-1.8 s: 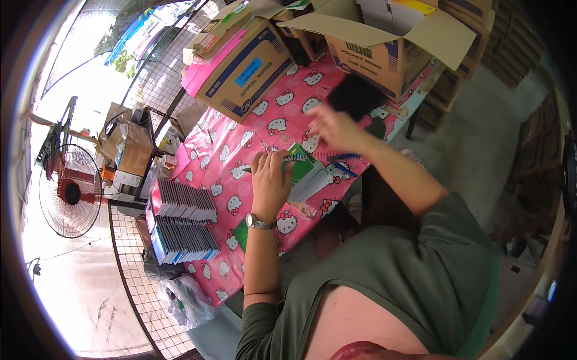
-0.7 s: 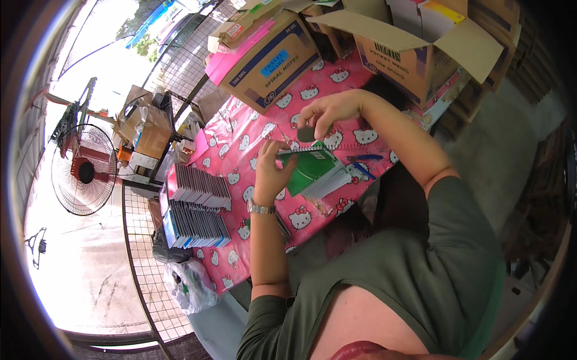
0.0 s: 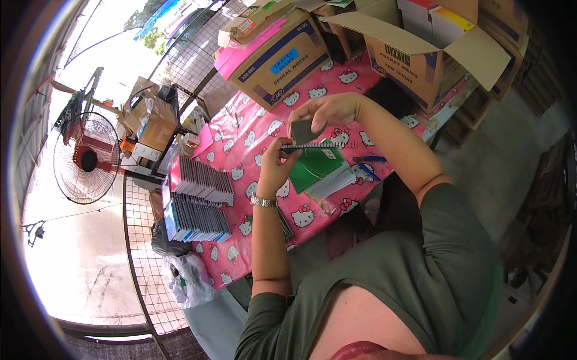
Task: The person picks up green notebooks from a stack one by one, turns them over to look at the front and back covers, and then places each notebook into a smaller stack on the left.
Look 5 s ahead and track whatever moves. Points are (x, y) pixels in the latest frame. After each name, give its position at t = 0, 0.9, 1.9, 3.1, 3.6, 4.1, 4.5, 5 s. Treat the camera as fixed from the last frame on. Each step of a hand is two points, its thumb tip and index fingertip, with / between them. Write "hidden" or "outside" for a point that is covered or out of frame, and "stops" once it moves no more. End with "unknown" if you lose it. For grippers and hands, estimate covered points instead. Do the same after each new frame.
green spiral notebook: (313, 154) (303, 141) (252, 214) (258, 227) stops
green spiral notebook: (311, 174) (311, 174) (311, 174) (312, 150) (315, 150) (316, 149) (320, 152) (312, 153)
dark green rubber pad: (305, 131) (403, 139) (403, 139) (403, 139) (403, 139) (403, 139) (403, 139) (392, 133)
blue-handled pliers: (365, 165) (365, 140) (368, 154) (368, 165) stops
black spiral coil: (317, 146) (300, 132) (266, 211) hidden hidden hidden hidden hidden
black spiral coil: hidden hidden hidden (325, 135) (334, 138) (333, 137) (335, 145) (337, 152)
left hand: (298, 152)/(292, 143) (288, 152)/(286, 149) (245, 226)/(241, 224) (309, 150)/(304, 144) (317, 151)/(308, 148) (316, 150)/(307, 147) (322, 151)/(317, 139) (322, 153)/(320, 149)
right hand: (312, 131)/(295, 135) (363, 156)/(366, 135) (367, 158)/(367, 143) (335, 138)/(328, 131) (344, 138)/(334, 135) (341, 135)/(333, 131) (337, 144)/(327, 130) (383, 132)/(390, 122)

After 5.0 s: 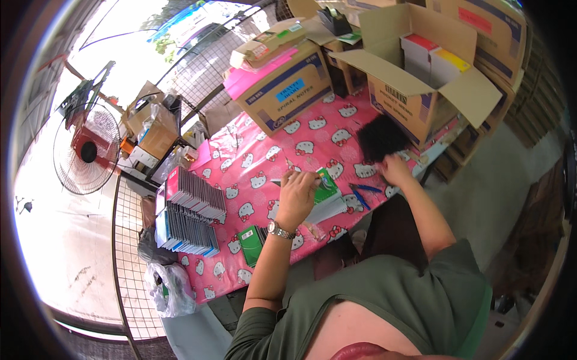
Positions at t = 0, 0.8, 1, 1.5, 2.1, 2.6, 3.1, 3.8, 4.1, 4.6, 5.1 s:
green spiral notebook: (308, 181) (307, 184) (308, 183) (311, 184) (314, 183) (302, 178) (298, 177) (253, 204) (254, 252) (249, 243) (249, 243)
green spiral notebook: hidden (313, 195) (313, 195) (313, 195) (313, 195) (313, 195) (313, 195) (313, 195) (313, 195) (313, 195) (306, 180)
dark green rubber pad: (382, 167) (318, 167) (316, 166) (312, 170) (304, 169) (384, 174) (395, 170) stops
blue-handled pliers: (361, 193) (361, 193) (361, 193) (361, 193) (361, 193) (361, 193) (329, 181) (343, 173) (360, 197) stops
black spiral coil: (331, 182) (324, 183) (325, 181) (326, 181) (318, 178) (297, 167) (295, 168) (254, 202) (262, 247) hidden hidden
left hand: (317, 182)/(315, 178) (313, 189)/(304, 179) (314, 187)/(304, 176) (313, 186)/(301, 176) (299, 184)/(293, 178) (282, 185)/(282, 184) (284, 184)/(283, 179) (243, 206)/(244, 198) (251, 234)/(249, 225) (310, 208)/(308, 195) (305, 181)/(302, 174)
right hand: (374, 166)/(381, 157) (330, 176)/(316, 171) (323, 171)/(314, 171) (320, 165)/(310, 168) (310, 168)/(305, 169) (376, 183)/(386, 164) (337, 194)/(338, 168) (341, 189)/(339, 168) (355, 179)/(356, 165) (363, 143)/(363, 136) (326, 169)/(319, 163)

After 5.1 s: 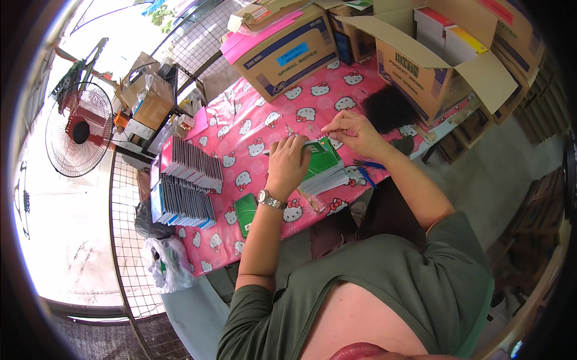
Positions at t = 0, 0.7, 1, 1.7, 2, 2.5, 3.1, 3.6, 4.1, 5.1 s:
green spiral notebook: (308, 148) (317, 148) (315, 152) (316, 156) (313, 150) (322, 153) (323, 157) (316, 142) (315, 144) (245, 216)
dark green rubber pad: (403, 145) (403, 145) (403, 145) (326, 141) (324, 134) (323, 131) (311, 135) (393, 148) (401, 146) (401, 146)
blue-handled pliers: (365, 169) (365, 169) (365, 169) (365, 169) (365, 169) (365, 169) (365, 169) (365, 169) (342, 158) (360, 167)
black spiral coil: (328, 135) (334, 141) (336, 156) (340, 158) (334, 149) (336, 143) (328, 149) (313, 132) (313, 135) (258, 209)
left hand: (308, 149)/(305, 141) (322, 149)/(318, 138) (320, 154)/(317, 145) (317, 158)/(307, 148) (318, 155)/(308, 143) (307, 151)/(299, 140) (305, 156)/(298, 148) (293, 146)/(293, 146) (300, 155)/(296, 150) (241, 222)/(233, 222)
right hand: (331, 138)/(325, 130) (334, 145)/(327, 128) (372, 123)/(375, 120) (334, 135)/(319, 138) (327, 139)/(315, 138) (322, 133)/(310, 132) (309, 139)/(304, 142) (386, 152)/(395, 136) (342, 171)/(344, 143) (360, 133)/(365, 125)

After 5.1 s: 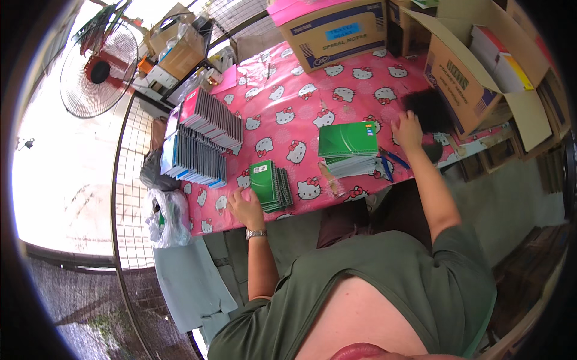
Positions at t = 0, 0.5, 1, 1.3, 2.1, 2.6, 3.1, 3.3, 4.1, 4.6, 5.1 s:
green spiral notebook: (348, 139) (357, 136) (365, 127) (361, 130) (364, 137) (367, 136) (360, 135) (356, 140) (353, 140) (347, 133) (346, 129)
dark green rubber pad: (433, 151) (433, 151) (433, 151) (433, 151) (433, 151) (433, 151) (428, 141) (398, 119) (373, 116) (379, 101) hidden
black spiral coil: hidden hidden (377, 123) (372, 128) (379, 125) (390, 143) (387, 144) (379, 140) (375, 143) (355, 121) (355, 125)
left hand: (254, 190)/(245, 188) (355, 156)/(358, 146) (353, 128)/(349, 121) (354, 133)/(349, 129) (364, 136)/(362, 122) (361, 141)/(359, 131) (361, 140)/(357, 129) (352, 139)/(346, 126) (353, 142)/(342, 127) (344, 129)/(333, 119) (346, 131)/(336, 121)
right hand: (392, 126)/(399, 120) (410, 105)/(406, 96) (378, 125)/(372, 118) (378, 132)/(371, 125) (378, 137)/(374, 120) (411, 118)/(408, 117) (419, 147)/(424, 133) (400, 122)/(381, 108) (367, 124)/(352, 123) (367, 111)/(375, 93) (354, 129)/(356, 117)

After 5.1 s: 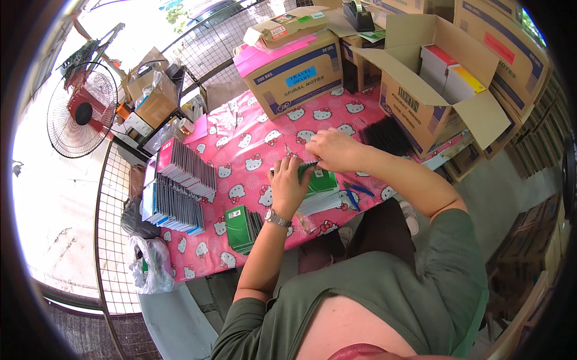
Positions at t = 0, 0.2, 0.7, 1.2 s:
black spiral coil: (317, 164) (325, 168) (333, 173) (330, 175)
right hand: (317, 168)/(317, 157) (313, 167)/(313, 159) (348, 159)/(342, 147) (342, 149)/(340, 145)

